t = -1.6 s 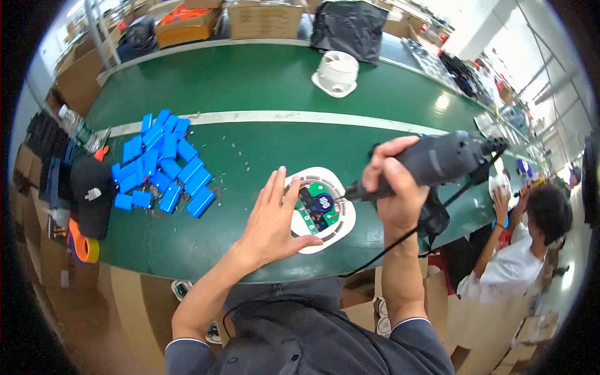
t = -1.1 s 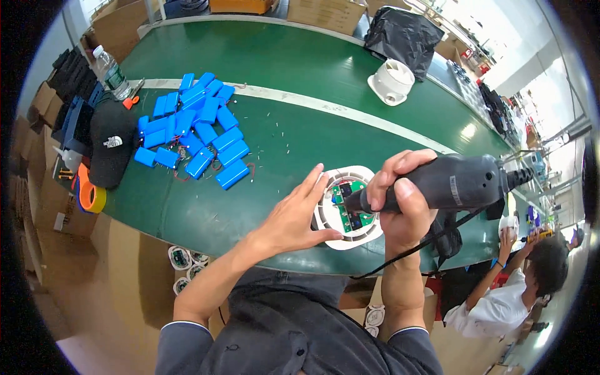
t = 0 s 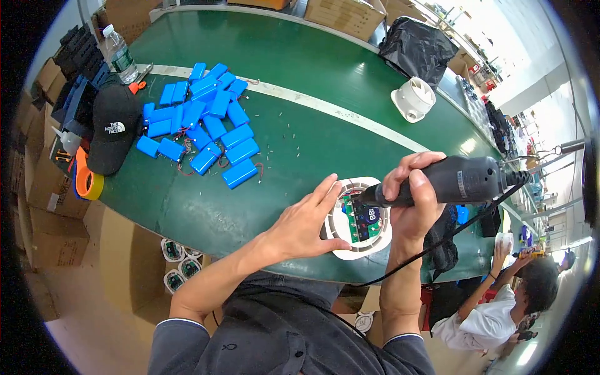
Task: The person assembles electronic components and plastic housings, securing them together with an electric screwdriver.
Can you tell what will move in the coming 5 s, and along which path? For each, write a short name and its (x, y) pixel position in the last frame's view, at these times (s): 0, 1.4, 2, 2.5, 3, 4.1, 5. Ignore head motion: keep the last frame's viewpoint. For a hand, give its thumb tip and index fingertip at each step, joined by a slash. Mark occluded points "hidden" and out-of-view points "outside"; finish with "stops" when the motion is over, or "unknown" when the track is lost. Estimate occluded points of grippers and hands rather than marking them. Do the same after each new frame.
dark grey electric screwdriver: (442, 182) (497, 217) (513, 244) (499, 229) (468, 194) (457, 187) (468, 225)
white plastic housing with circuit board: (359, 217) (379, 212) (382, 202) (363, 198) (372, 200) (373, 197) (370, 203)
left hand: (345, 246)/(337, 183) (368, 255)/(374, 216) (370, 194)/(370, 190) (342, 166)/(336, 143) (368, 223)/(397, 188) (369, 223)/(401, 189) (366, 227)/(392, 185)
right hand: (415, 175)/(418, 161) (487, 210)/(487, 198) (507, 239)/(506, 224) (481, 227)/(482, 211) (445, 188)/(450, 179) (428, 182)/(435, 179) (436, 222)/(445, 211)

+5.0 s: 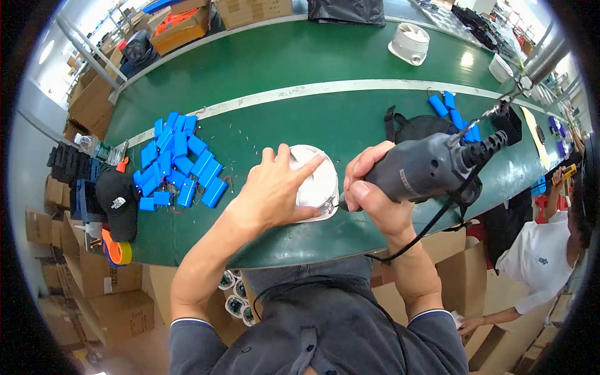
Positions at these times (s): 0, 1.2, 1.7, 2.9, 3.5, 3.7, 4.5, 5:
dark grey electric screwdriver: (411, 170) (396, 172) (395, 168) (410, 196) (393, 191) (398, 187) (423, 214) (404, 197)
left hand: (311, 210)/(321, 156) (310, 208)/(319, 151) (312, 209)/(320, 152) (304, 229)/(331, 177) (302, 225)/(333, 179) (304, 225)/(335, 178) (332, 216)/(307, 154) (312, 227)/(336, 171)
right hand: (350, 185)/(362, 167) (336, 187)/(346, 171) (338, 182)/(349, 170) (353, 211)/(367, 190) (342, 206)/(351, 188) (342, 199)/(354, 186) (362, 228)/(374, 204) (351, 210)/(359, 192)

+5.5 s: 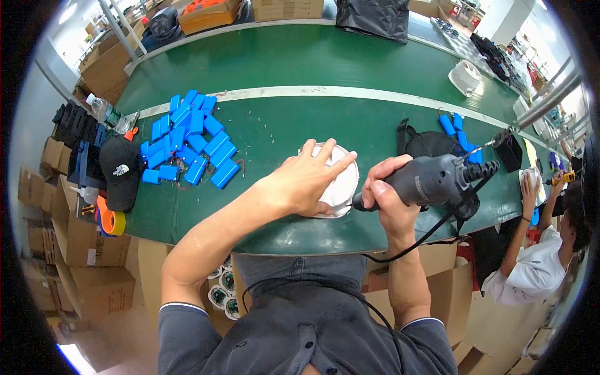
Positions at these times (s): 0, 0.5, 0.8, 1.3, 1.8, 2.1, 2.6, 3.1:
dark grey electric screwdriver: (422, 181) (416, 157) (422, 167) (470, 185) (497, 173) (406, 183) (411, 235) (448, 161)
white plastic housing with circuit board: (326, 180) (325, 179) (324, 178) (324, 182) (324, 182) (324, 182) (331, 179) (341, 165)
right hand: (373, 182)/(382, 169) (373, 165)/(378, 159) (375, 172)/(383, 165) (428, 183)/(441, 164) (506, 163)/(492, 137) (357, 190)/(358, 164) (383, 240)/(393, 207) (412, 155)/(422, 142)

